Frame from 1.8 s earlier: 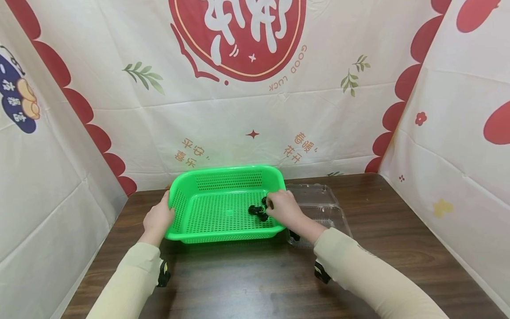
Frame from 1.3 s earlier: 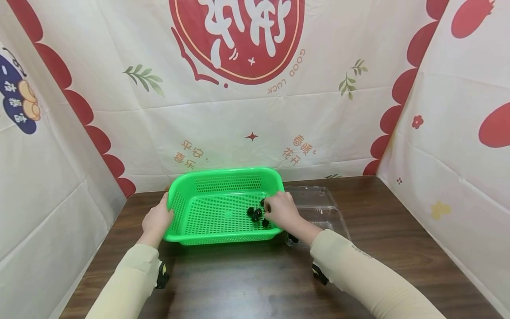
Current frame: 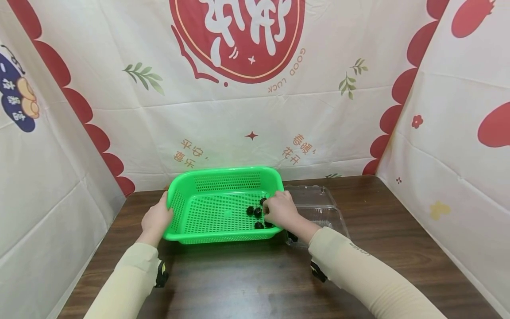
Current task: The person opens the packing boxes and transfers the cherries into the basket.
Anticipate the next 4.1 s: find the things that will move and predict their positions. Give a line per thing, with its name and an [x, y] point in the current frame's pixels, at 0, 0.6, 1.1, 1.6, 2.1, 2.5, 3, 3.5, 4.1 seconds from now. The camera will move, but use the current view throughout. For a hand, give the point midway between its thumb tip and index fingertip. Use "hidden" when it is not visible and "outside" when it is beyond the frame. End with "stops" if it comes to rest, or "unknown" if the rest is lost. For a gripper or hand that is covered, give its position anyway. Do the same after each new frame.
right hand: [274, 216] [272, 217] [272, 217] [272, 217] [271, 215] [273, 212] [278, 203] [290, 205] [306, 214]

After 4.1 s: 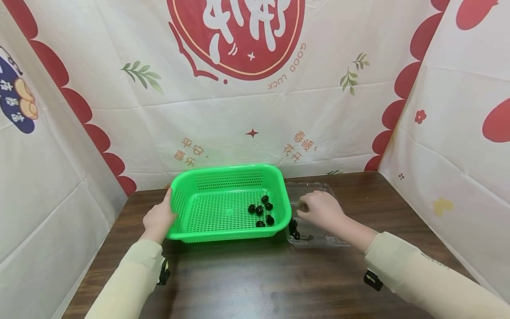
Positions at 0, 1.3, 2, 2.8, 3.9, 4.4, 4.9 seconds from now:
pair of dark cherries: [294, 229] [294, 229] [294, 230] [298, 230] [306, 217] [301, 207] [297, 195]
right hand: [308, 212] [319, 232] [319, 232] [318, 227] [321, 207] [315, 197] [309, 186]

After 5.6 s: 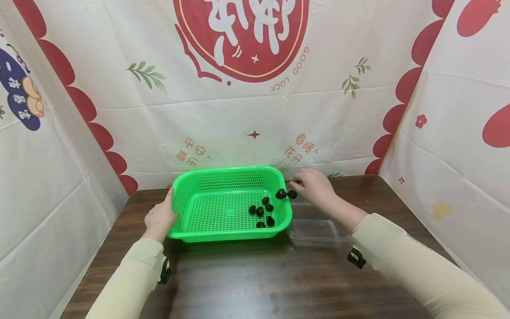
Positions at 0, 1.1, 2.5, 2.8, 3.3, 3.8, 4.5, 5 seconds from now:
pair of dark cherries: [287, 194] [269, 195] [261, 192] [260, 191] [256, 193] [258, 196] [259, 200] [260, 200]
right hand: [299, 184] [285, 187] [279, 186] [277, 186] [271, 186] stops

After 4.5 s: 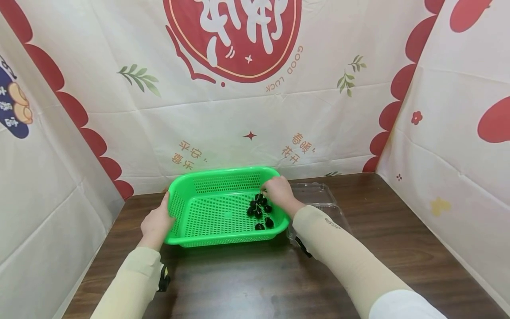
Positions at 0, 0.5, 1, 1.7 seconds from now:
left hand: [178, 205] [178, 205] [176, 200] [191, 192]
right hand: [270, 192] [271, 189] [269, 190] [275, 176]

